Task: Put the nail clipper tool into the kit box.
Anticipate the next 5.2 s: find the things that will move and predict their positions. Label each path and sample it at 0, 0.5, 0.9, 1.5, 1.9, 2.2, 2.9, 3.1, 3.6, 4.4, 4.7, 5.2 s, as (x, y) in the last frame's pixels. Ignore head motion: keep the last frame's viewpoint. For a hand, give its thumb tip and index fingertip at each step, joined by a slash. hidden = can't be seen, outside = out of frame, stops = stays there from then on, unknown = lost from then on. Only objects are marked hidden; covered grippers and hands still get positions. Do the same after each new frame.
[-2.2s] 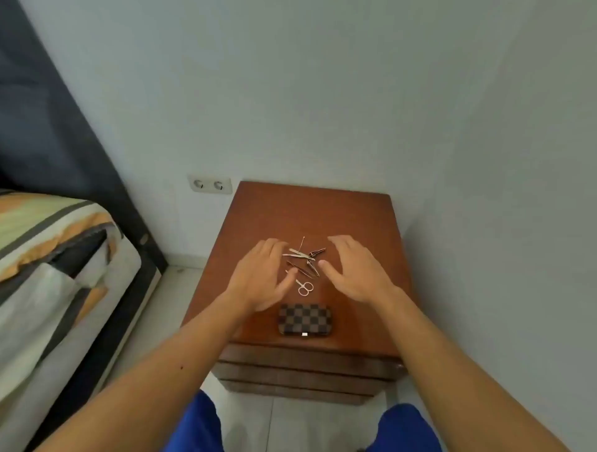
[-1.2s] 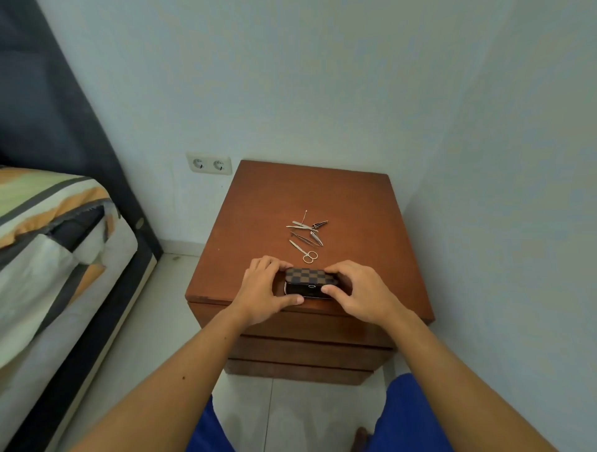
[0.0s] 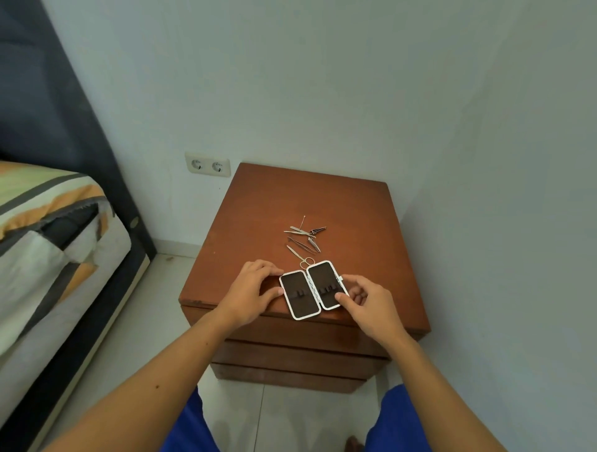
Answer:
small silver nail clipper: (314, 244) (314, 244) (314, 244) (314, 244) (313, 238) (321, 242) (311, 281) (311, 288) stops
large silver nail clipper: (318, 230) (318, 230) (318, 230) (318, 230) (318, 230) (318, 230) (318, 230) (318, 230) (318, 230) (331, 230) (322, 271) (325, 280)
left hand: (281, 288)/(282, 270) (292, 323)/(283, 266) (288, 312)/(283, 261) stops
right hand: (336, 297)/(338, 278) (320, 318)/(336, 301) (315, 310)/(331, 283) (322, 248)/(323, 247) (312, 239)/(315, 240) (318, 249)/(326, 244) (306, 279)/(309, 271) (307, 290)/(307, 275) (310, 282)/(311, 268) (331, 232)/(327, 220) (321, 268)/(319, 260) (324, 276)/(322, 268)

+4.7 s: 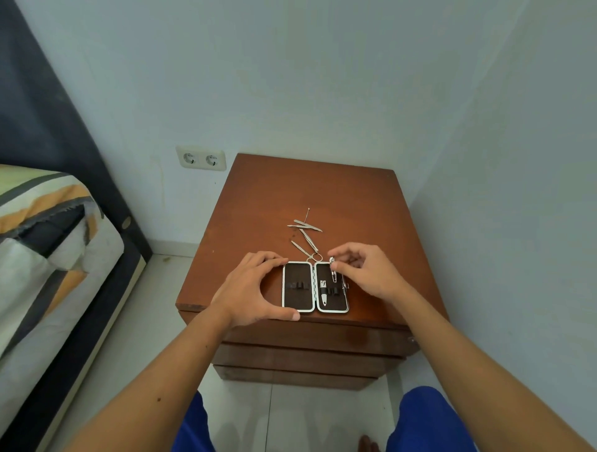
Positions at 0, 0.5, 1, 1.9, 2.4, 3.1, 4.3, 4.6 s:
large silver nail clipper: (333, 269) (337, 279) (337, 292) stops
small silver scissors: (308, 253) (308, 253) (308, 253) (308, 253) (306, 254) (318, 241) (331, 261) (330, 267)
right hand: (332, 266)/(328, 257) (335, 275)/(332, 266) (332, 301)/(331, 279) (315, 241)/(313, 240) (312, 258)/(312, 250) (308, 241)/(314, 237) (328, 254)/(328, 246) (326, 262)/(324, 252)

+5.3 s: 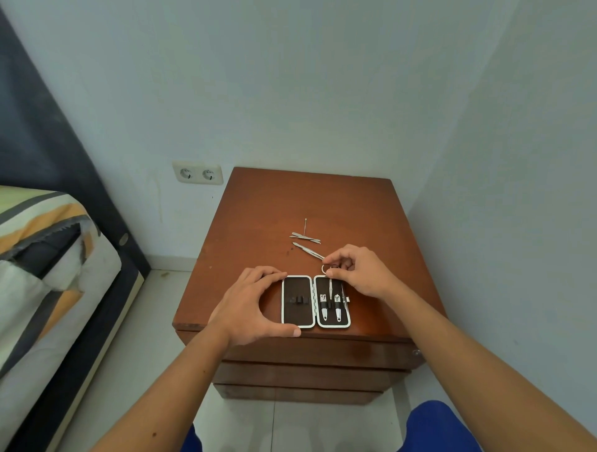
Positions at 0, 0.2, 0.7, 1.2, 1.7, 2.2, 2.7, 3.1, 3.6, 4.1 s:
small silver scissors: (330, 282) (329, 288) (331, 294) (331, 296) (330, 302) stops
pointed metal cuticle knife: (309, 252) (309, 252) (309, 252) (309, 252) (309, 252) (308, 251) (312, 253) (302, 249) (303, 254) (300, 270)
right hand: (328, 272)/(324, 263) (325, 280)/(323, 269) (324, 305)/(324, 273) (324, 312)/(324, 278) (327, 314)/(323, 290) (321, 256)/(319, 254) (315, 257)/(315, 255) (303, 261)/(299, 248) (301, 263)/(298, 236) (296, 275)/(295, 252)

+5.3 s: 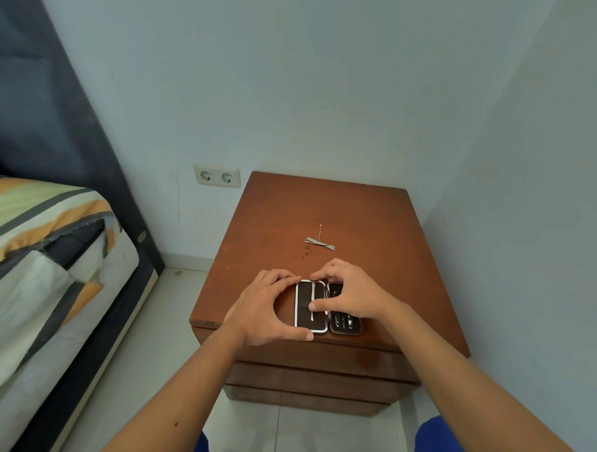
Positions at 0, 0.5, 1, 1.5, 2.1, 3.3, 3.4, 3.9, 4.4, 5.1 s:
metal tweezers: (319, 244) (319, 244) (319, 244) (325, 246) (340, 246) (317, 263) (321, 262) (312, 277) (305, 284) (302, 298)
right hand: (308, 306)/(309, 278) (310, 323)/(310, 286) (324, 241)/(322, 239) (331, 246)/(331, 250) (335, 245)/(335, 248) (320, 264)/(325, 258) (321, 263)/(322, 256) (309, 274)/(319, 263) (301, 284)/(309, 270) (300, 301)/(301, 280)

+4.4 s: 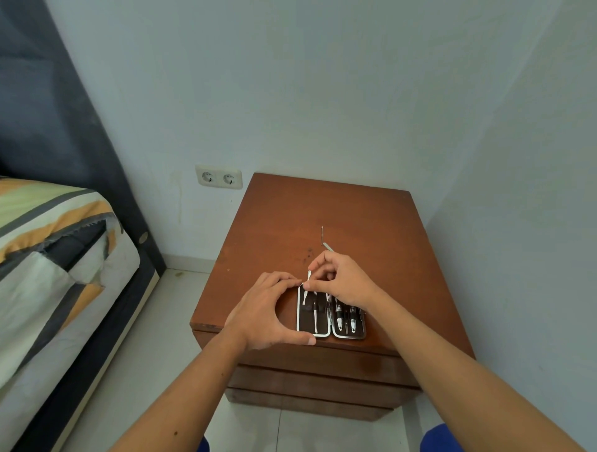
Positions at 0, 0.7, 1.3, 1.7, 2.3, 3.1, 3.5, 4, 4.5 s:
metal tweezers: (307, 287) (304, 302) (302, 311) stops
flat metal nail file: (329, 248) (329, 248) (329, 248) (331, 251) (327, 262) (317, 275) (310, 284) (321, 284) (321, 304)
right hand: (304, 288)/(311, 273) (302, 305)/(303, 283) (305, 306)/(307, 288) (337, 252)/(336, 252) (339, 263)/(333, 262) (317, 277)/(321, 261) (310, 282)/(314, 268) (322, 282)/(325, 269) (319, 306)/(317, 282)

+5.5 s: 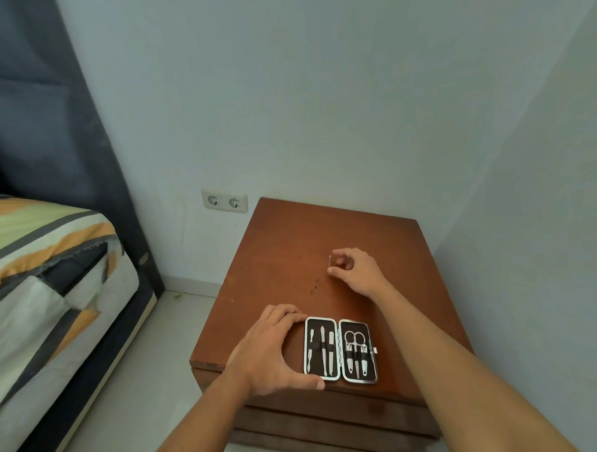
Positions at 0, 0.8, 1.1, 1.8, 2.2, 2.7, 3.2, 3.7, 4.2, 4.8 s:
thin metal ear pick: (330, 263) (323, 281) (330, 311) (325, 325) (319, 332) (318, 332) (317, 332) (318, 343) (316, 346) (317, 349)
right hand: (328, 270)/(333, 254) (325, 288)/(325, 279) (332, 311)/(331, 307) (331, 313)/(325, 316) (319, 320)/(317, 321) (317, 326)/(311, 313) (313, 330)/(312, 312) (315, 349)/(316, 317) (316, 351)/(314, 321) (320, 352)/(320, 320)

